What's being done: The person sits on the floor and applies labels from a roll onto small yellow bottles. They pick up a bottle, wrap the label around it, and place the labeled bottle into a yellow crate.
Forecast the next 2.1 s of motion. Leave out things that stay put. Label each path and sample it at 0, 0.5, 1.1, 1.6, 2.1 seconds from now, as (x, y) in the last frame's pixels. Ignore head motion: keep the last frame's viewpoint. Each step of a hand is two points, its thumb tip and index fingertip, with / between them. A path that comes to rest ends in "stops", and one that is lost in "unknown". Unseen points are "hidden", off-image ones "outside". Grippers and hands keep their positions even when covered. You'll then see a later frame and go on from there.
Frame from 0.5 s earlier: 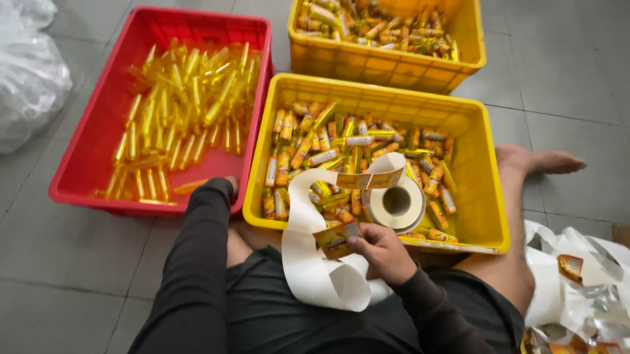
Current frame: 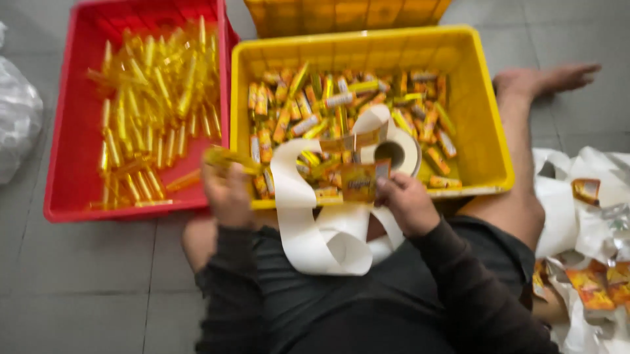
small translucent yellow bottle: (231, 161) (328, 189) (336, 215) (344, 206) (345, 203)
orange printed label: (364, 181) (388, 191) (363, 232) (390, 214) (396, 216)
left hand: (237, 167)/(218, 151) (327, 204)/(322, 174) (341, 217)/(329, 185) (351, 224)/(337, 178) (343, 213)/(344, 170)
right hand: (378, 180)/(378, 188) (397, 193)/(394, 184) (374, 236)/(371, 222) (395, 210)/(393, 197) (403, 218)/(406, 206)

